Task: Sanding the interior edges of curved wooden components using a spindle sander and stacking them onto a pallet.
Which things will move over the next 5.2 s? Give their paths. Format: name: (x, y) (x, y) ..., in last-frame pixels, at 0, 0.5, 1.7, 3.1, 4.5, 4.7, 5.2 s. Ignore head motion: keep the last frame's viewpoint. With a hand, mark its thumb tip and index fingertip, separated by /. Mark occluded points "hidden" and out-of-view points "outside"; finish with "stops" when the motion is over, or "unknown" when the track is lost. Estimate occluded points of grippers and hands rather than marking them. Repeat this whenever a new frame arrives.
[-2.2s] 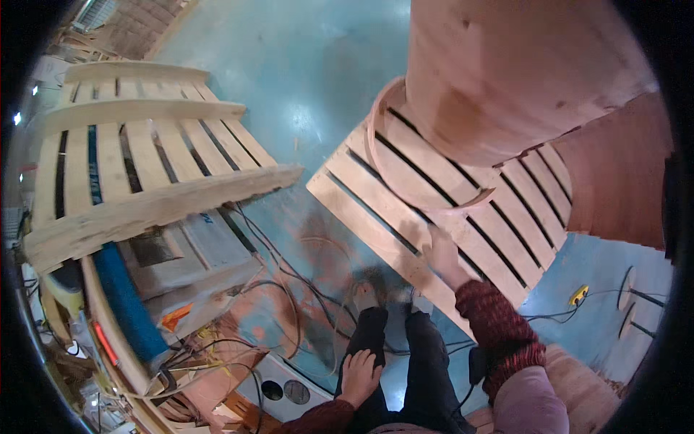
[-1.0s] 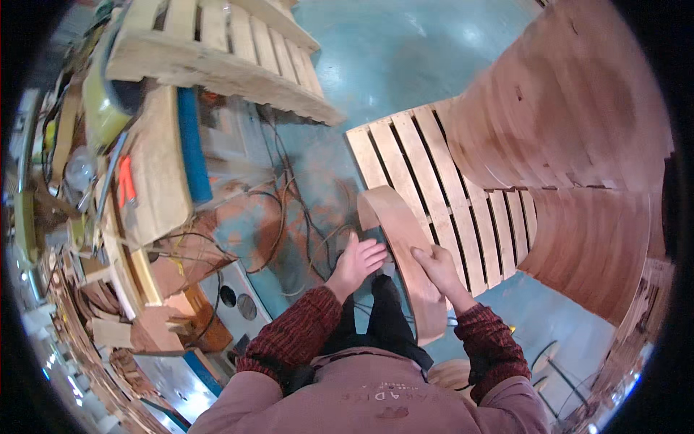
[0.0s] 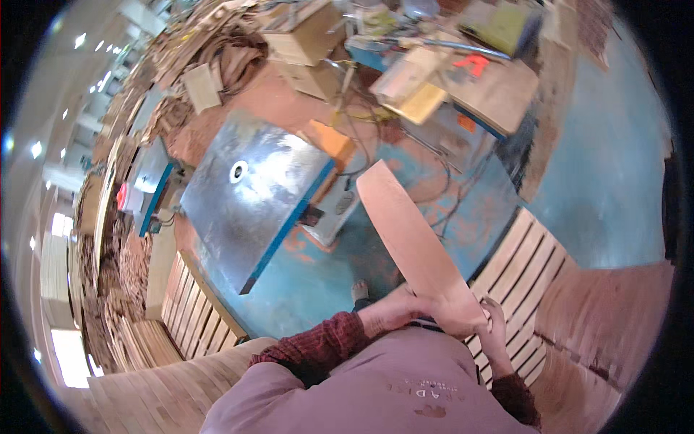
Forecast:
curved wooden component: (434, 277) (315, 272) (240, 288) (234, 275) (239, 238) (242, 232) (252, 218)
left hand: (439, 306)/(450, 290) (293, 321)/(313, 294) (203, 231)/(204, 224) (225, 188)/(232, 183) (243, 156)/(251, 153) (247, 148)/(253, 146) (251, 128)/(258, 129)
right hand: (478, 325)/(484, 306) (408, 301)/(382, 297) (289, 284)/(313, 277) (302, 306)/(326, 309) (295, 275)/(318, 285) (296, 265)/(319, 275) (297, 237)/(320, 244)

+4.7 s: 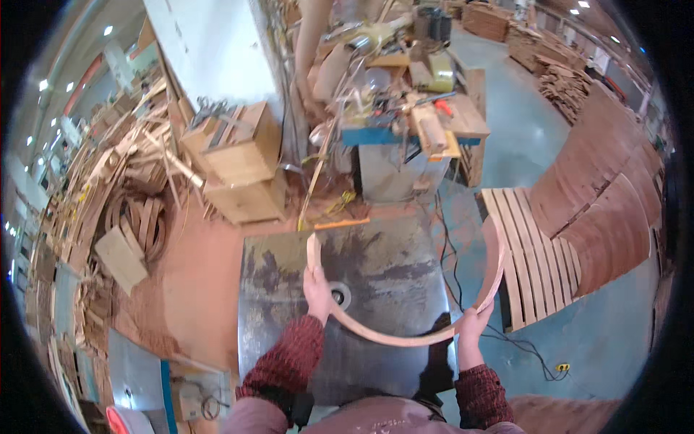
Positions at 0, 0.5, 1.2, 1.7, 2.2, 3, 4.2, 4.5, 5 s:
curved wooden component: (407, 341) (406, 319) (369, 295) (335, 303) (321, 321) (325, 366) (355, 349) (359, 350) (361, 365)
left hand: (317, 268)/(317, 266) (302, 246)/(303, 247) (260, 248)/(261, 250) (230, 285)/(231, 285) (219, 317)/(223, 315) (227, 381)/(213, 382) (358, 360)/(349, 360) (359, 372)/(348, 371) (350, 393)/(340, 392)
right hand: (471, 310)/(490, 295) (458, 288)/(475, 274) (416, 251)/(431, 238) (375, 248)/(388, 229) (355, 255)/(364, 232) (337, 279)/(337, 256) (296, 239)/(290, 226) (312, 240)/(303, 228) (326, 251)/(320, 240)

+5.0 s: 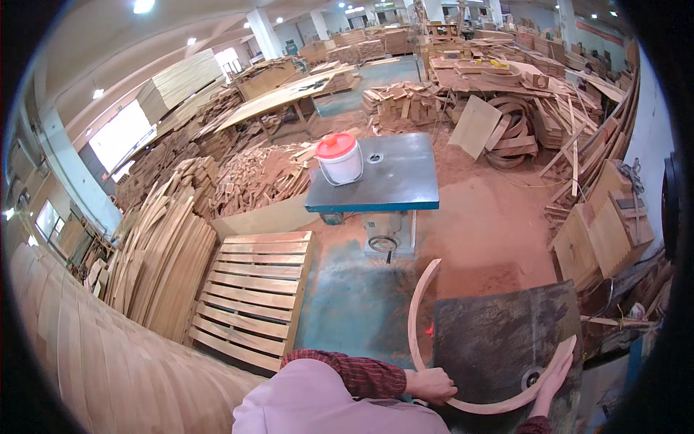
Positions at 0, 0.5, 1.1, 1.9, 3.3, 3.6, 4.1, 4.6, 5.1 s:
curved wooden component: (461, 406) (416, 383) (408, 376) (545, 400) outside outside outside outside outside
left hand: (442, 400)/(444, 391) (431, 406)/(428, 398) (413, 398)/(415, 395) (492, 426)/(510, 414) (498, 397)/(506, 381) (501, 397)/(507, 381) (518, 392)/(525, 376) (539, 379)/(543, 367) (562, 357)/(563, 351)
right hand: (564, 359)/(572, 351) (543, 381)/(557, 375) (524, 399)/(541, 396) (512, 400)/(507, 378) outside outside outside outside outside

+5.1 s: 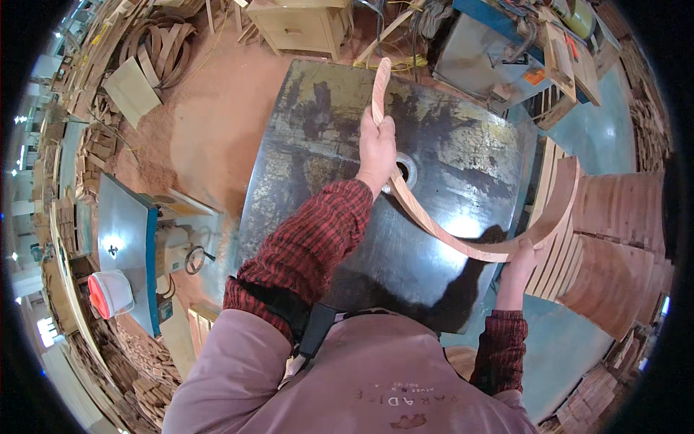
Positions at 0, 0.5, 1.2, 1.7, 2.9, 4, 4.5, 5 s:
curved wooden component: (472, 251) (426, 187) (350, 207) (339, 256) (342, 285) (310, 318) (306, 328) (299, 293)
left hand: (388, 121)/(381, 112) (315, 91)/(312, 88) (232, 169)/(229, 163) (225, 245)/(214, 237) (368, 285)/(354, 280) (325, 322)/(325, 312) (313, 330)/(312, 322) (299, 317)/(283, 305)
right hand: (524, 238)/(533, 231) (500, 159)/(512, 153) (430, 134)/(445, 118) (406, 155)/(416, 130) (387, 99)/(389, 79) (410, 194)/(425, 167) (407, 220)/(427, 194) (381, 260)/(406, 218)

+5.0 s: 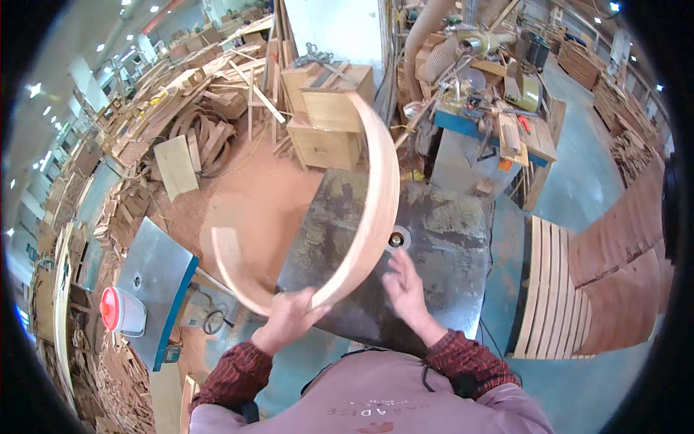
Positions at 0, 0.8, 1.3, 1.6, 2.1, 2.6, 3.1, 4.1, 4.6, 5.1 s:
curved wooden component: (331, 291) (494, 216) (518, 304) (514, 290) (512, 278) (509, 284) (495, 276) (456, 260) (424, 248) (405, 241)
left hand: (329, 309)/(317, 302) (509, 265)/(512, 247) (463, 256)/(471, 233) (447, 239)/(446, 225) (440, 232)/(438, 225) (432, 238)/(428, 230) (409, 240)/(406, 232) (356, 249)/(352, 245) (323, 257)/(315, 253) (291, 260)/(288, 260)
right hand: (386, 278)/(400, 250) (514, 342)/(525, 329) (491, 396)/(492, 391) (508, 380)/(499, 377) (515, 368)/(503, 367) (515, 368)/(502, 367) (509, 355)/(498, 353) (498, 339)/(489, 338) (480, 317)/(474, 319) (463, 298)/(463, 297)

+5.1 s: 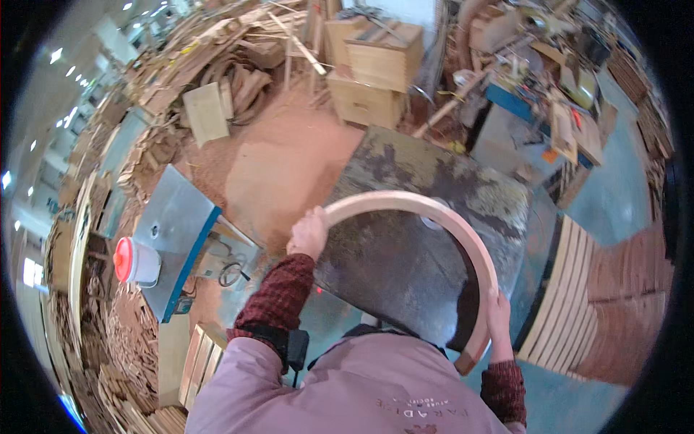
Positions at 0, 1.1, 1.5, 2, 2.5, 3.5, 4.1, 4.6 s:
curved wooden component: (447, 217) (441, 215) (402, 191) (341, 156) (338, 139) (487, 78) (549, 305) (548, 283)
left hand: (322, 219)/(318, 219) (340, 207)/(325, 205) (302, 212)/(289, 216) (269, 203)/(259, 210) (261, 197)/(251, 207) (488, 233)/(470, 234) (494, 248)/(505, 230) (483, 210)/(483, 203)
right hand: (493, 291)/(492, 290) (487, 309)/(495, 294) (472, 265)/(476, 247) (431, 193)/(431, 178) (425, 163)/(427, 155) (483, 273)/(475, 259) (499, 399)/(502, 391) (525, 378)/(511, 373)

